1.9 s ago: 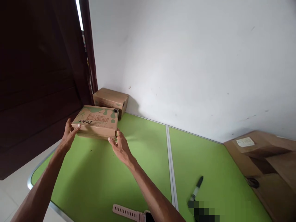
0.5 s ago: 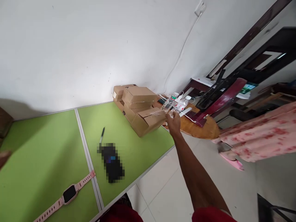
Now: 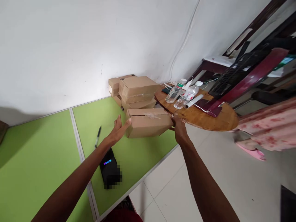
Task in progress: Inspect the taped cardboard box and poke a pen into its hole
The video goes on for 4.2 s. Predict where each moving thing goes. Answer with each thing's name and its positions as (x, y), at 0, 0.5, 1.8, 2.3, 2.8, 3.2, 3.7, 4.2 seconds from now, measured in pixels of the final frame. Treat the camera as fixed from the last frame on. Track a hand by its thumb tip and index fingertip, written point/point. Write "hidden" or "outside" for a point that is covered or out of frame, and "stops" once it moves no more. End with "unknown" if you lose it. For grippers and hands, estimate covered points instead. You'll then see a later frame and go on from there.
plain taped cardboard box with a corner hole: (149, 122) (153, 123) (25, 210) (34, 199) (32, 179) (32, 181) (21, 162) (36, 157)
right hand: (172, 111)/(164, 116) (184, 123)/(164, 119) unknown

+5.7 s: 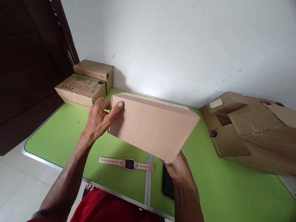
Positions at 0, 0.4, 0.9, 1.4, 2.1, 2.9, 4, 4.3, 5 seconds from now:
plain taped cardboard box with a corner hole: (152, 126) (153, 122) (151, 133) (149, 135) (141, 141) (145, 142) (147, 141) (148, 142) (150, 143)
black and translucent pen: (181, 134) (181, 134) (181, 134) (181, 134) (181, 134) (199, 133) (201, 162) (203, 164) (225, 176)
left hand: (124, 102)/(113, 116) (109, 108)/(123, 114) (128, 134)/(129, 140) (123, 132)/(124, 132) (142, 128)/(139, 114) (144, 131)/(141, 116) (145, 137)/(145, 121) (146, 137)/(145, 123) (147, 136)/(148, 122)
right hand: (164, 138)/(166, 146) (189, 130)/(174, 120) (181, 120)/(169, 118) (156, 114)/(143, 104) (196, 107)/(186, 111) (193, 133)/(190, 134) (173, 142)/(177, 137) (171, 144)/(175, 139) (181, 148)/(183, 148)

